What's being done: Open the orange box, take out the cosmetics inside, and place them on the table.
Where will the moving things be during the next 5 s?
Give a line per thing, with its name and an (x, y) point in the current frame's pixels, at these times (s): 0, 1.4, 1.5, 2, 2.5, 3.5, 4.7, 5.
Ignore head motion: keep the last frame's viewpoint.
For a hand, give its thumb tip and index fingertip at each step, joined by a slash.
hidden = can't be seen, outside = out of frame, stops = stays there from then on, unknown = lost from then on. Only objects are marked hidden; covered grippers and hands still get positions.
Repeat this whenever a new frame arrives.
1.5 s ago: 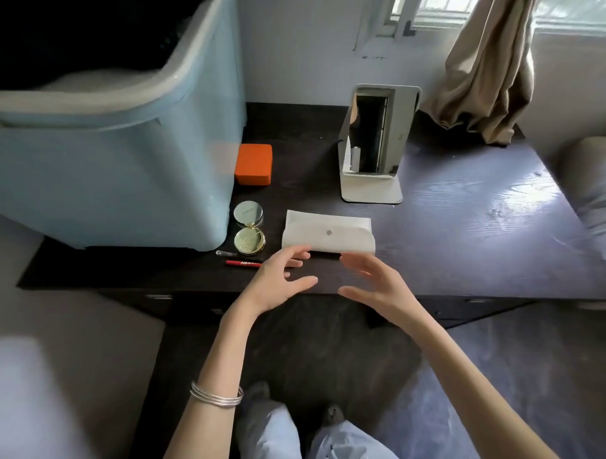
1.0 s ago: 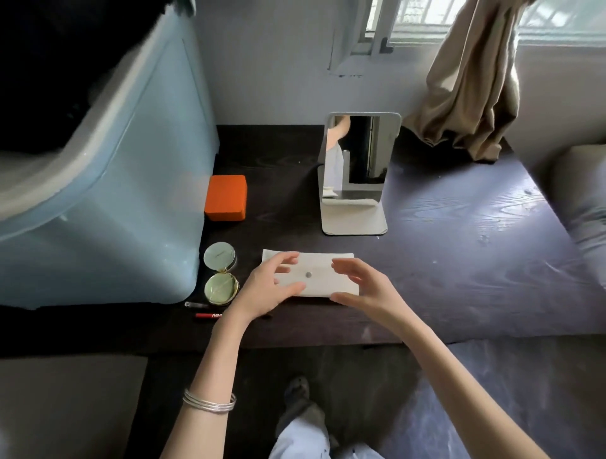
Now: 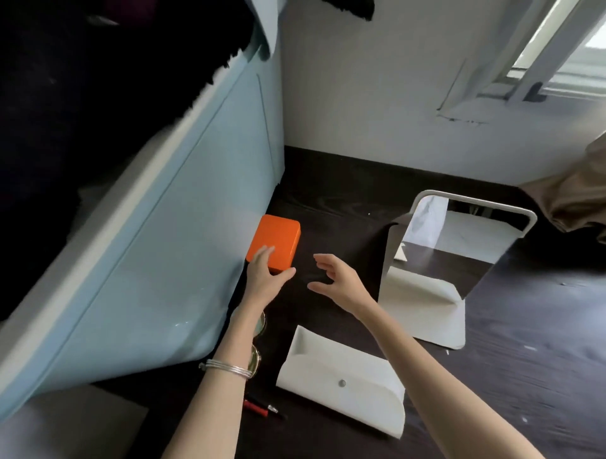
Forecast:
orange tin box base: (275, 247) (302, 269) (308, 275) (372, 322) (462, 406) (485, 422) (494, 422) (493, 420)
orange tin lid: (276, 240) (301, 262) (306, 268) (371, 316) (463, 403) (492, 421) (482, 409) (456, 398)
left hand: (293, 267)/(273, 242) (322, 270)/(289, 230) (329, 276)/(292, 234) (397, 334)/(361, 277) (512, 428)/(446, 357) (534, 442)/(459, 379) (515, 420)/(510, 406) (460, 384)/(468, 385)
right hand: (307, 284)/(314, 254) (320, 292)/(319, 261) (329, 295)/(328, 265) (394, 343)/(388, 308) (515, 449)/(489, 418) outside/(510, 423) (544, 458)/(514, 428) (542, 453)/(515, 424)

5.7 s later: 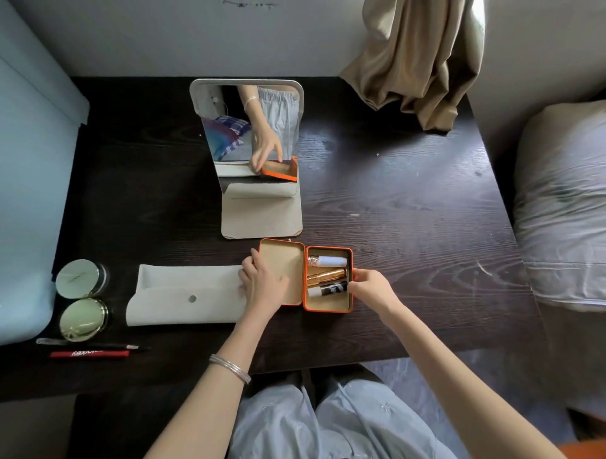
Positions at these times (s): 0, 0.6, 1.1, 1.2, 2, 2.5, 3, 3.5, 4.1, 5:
red lipstick with grey base: (314, 292) (314, 292) (282, 279) (276, 276) (226, 256) (218, 257) stops
black lipstick cap: (334, 288) (334, 288) (336, 289) (337, 288) (241, 252) stops
gold lipstick tube: (327, 276) (327, 276) (327, 276) (327, 276) (318, 267) (303, 257) (196, 236) (197, 237) (196, 243) (196, 243)
pink lipstick with rose-gold base: (313, 261) (313, 261) (313, 261) (313, 261) (313, 261) (313, 260) (312, 260) (314, 270) (249, 248) (156, 249)
pale blue lipstick cap: (332, 261) (332, 261) (332, 261) (332, 261) hidden hidden (323, 260) (326, 270) (272, 252) (177, 242)
left hand: (282, 275)/(248, 249) (279, 274)/(250, 249) (330, 289)/(329, 274) (331, 289)/(329, 275) (232, 255)/(229, 244) (308, 266)/(303, 248) (202, 232)/(196, 234) (208, 238)/(187, 234) (261, 245)/(257, 233) (167, 241)/(157, 236)
right hand: (352, 288)/(336, 278) (349, 292)/(336, 279) (343, 286)/(338, 278) (344, 286)/(339, 278) (328, 270)/(316, 256) (309, 265)/(309, 252) (328, 254)/(322, 243) (327, 264)/(329, 263) (258, 254)/(259, 239) (272, 290)/(269, 289)

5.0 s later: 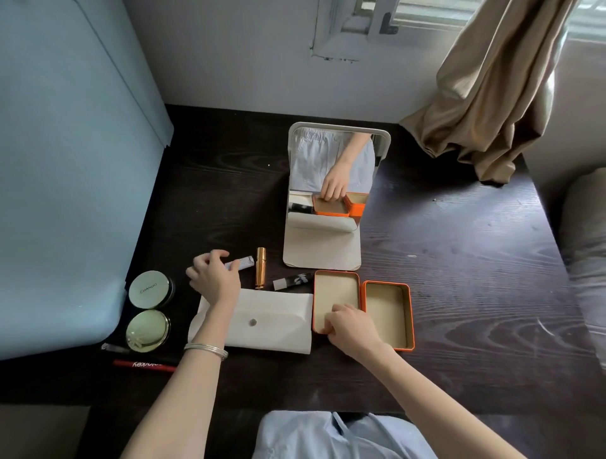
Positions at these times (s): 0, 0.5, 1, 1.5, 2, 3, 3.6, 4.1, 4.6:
orange tin box base: (388, 315) (388, 315) (388, 315) (388, 315) (393, 316) (397, 210) (384, 196) (384, 202) (384, 202)
orange tin lid: (336, 301) (334, 289) (379, 304) (393, 315) (391, 313) (397, 206) (384, 191) stops
pink lipstick with rose-gold base: (223, 269) (217, 253) stops
pale blue lipstick cap: (241, 264) (236, 249) stops
left hand: (234, 263)/(225, 256) (330, 292)/(334, 286) (365, 282)/(355, 270) (377, 290)/(367, 286) (377, 290)/(365, 286) (399, 213)/(371, 195) (391, 199)/(360, 182) (407, 205)/(389, 185) (362, 270)/(347, 251)
right hand: (332, 324)/(327, 322) (338, 292)/(340, 284) (400, 289)/(401, 283) (416, 299)/(419, 290) (415, 297)/(415, 293) (413, 210)/(413, 203) (399, 201)/(395, 197) (416, 207)/(421, 197) (397, 261)/(391, 241)

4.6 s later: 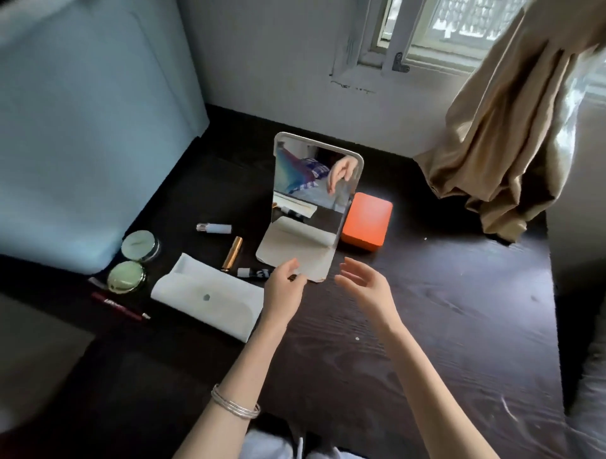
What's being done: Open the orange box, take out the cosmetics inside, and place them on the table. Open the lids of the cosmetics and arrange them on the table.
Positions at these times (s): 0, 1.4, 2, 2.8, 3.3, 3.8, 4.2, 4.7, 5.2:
red lipstick with grey base: (244, 273) (243, 267) (265, 268) (271, 281) (266, 280) (265, 284) (256, 275) (263, 273) (269, 261)
black lipstick cap: (260, 274) (257, 269) (276, 258) (282, 276) (278, 285) (276, 289) (292, 287) (288, 293) (286, 290)
left hand: (300, 275)/(297, 256) (229, 271)/(239, 257) (269, 271)/(276, 273) (278, 280)/(276, 289) (267, 282)/(270, 273) (265, 281)/(272, 274) (252, 281)/(256, 273) (263, 276)/(264, 269) (269, 269)/(269, 264)
right hand: (335, 277)/(341, 258) (264, 283)/(264, 266) (262, 254)/(268, 263) (276, 271)/(275, 282) (271, 278)/(280, 285) (272, 286)/(279, 279) (287, 295)/(293, 284) (281, 298)/(288, 284) (256, 274)/(267, 265)

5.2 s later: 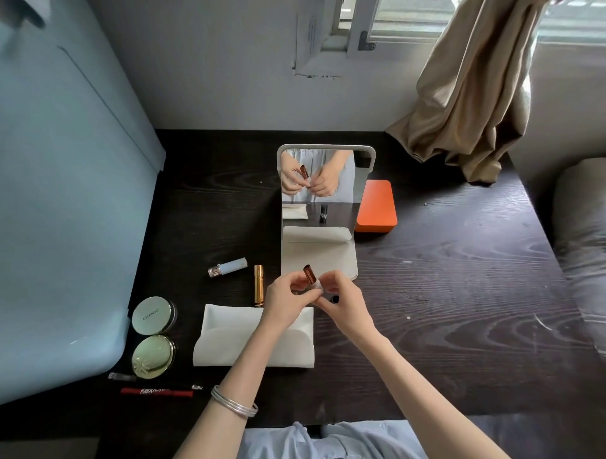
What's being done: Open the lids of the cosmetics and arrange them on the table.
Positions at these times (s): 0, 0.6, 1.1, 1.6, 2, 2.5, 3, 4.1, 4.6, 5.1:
red lipstick with grey base: (313, 279) (304, 284) (303, 282) (291, 277) (284, 276) (270, 256) (265, 238) (272, 236) stops
pink lipstick with rose-gold base: (214, 272) (214, 272) (214, 272) (214, 272) (214, 272) (214, 272) (214, 272) (300, 289) (305, 303) (279, 292)
pale blue lipstick cap: (233, 266) (233, 266) (233, 266) (233, 266) (233, 266) (233, 266) (233, 266) (314, 280) (327, 303) (358, 306)
left hand: (320, 287)/(317, 281) (312, 283)/(306, 274) (311, 285)/(306, 275) (302, 279)/(296, 272) (297, 282)/(291, 267) (275, 266)/(272, 256) (276, 237)/(269, 233) (313, 295)/(317, 277) (314, 311)/(316, 293) (284, 304)/(284, 286)
right hand: (308, 296)/(317, 284) (303, 301)/(308, 284) (298, 299)/(301, 276) (290, 297)/(293, 267) (291, 291)/(290, 268) (289, 274)/(290, 255) (301, 255)/(300, 243) (296, 275)/(306, 280) (320, 313)/(323, 299) (354, 319)/(354, 305)

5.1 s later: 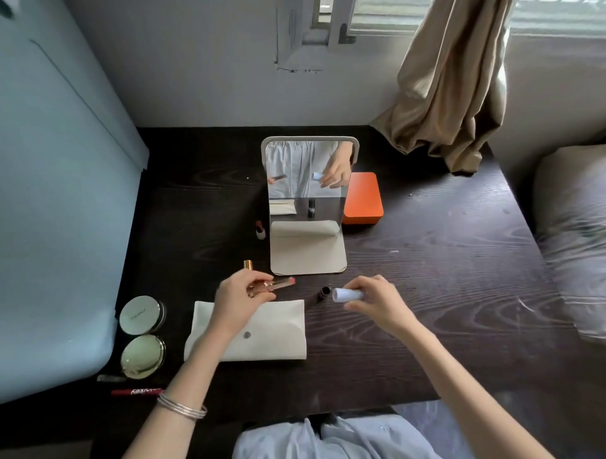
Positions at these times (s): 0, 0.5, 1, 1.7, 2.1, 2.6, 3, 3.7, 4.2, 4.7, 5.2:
pink lipstick with rose-gold base: (269, 286) (297, 297) (303, 294) (304, 286) (302, 281) (296, 280) (284, 275) (279, 277) (255, 251) stops
pale blue lipstick cap: (347, 295) (338, 313) (334, 315) stops
left hand: (274, 297)/(274, 279) (304, 304)/(302, 293) (310, 302)/(308, 291) (311, 288)/(306, 282) (308, 278)/(303, 275) (294, 267)/(291, 266) (283, 267)/(280, 268) (283, 272)/(275, 267) (260, 258)/(255, 248) (262, 255)/(258, 247) (261, 258)/(252, 242)
right hand: (343, 308)/(343, 294) (331, 324)/(334, 313) (331, 325)/(337, 298) (301, 306)/(305, 286) (294, 301)/(299, 285) (303, 281)/(290, 283) (296, 269)/(282, 283) (285, 267)/(271, 287) (279, 259)/(269, 262) (287, 257)/(283, 250) (288, 259)/(282, 252)

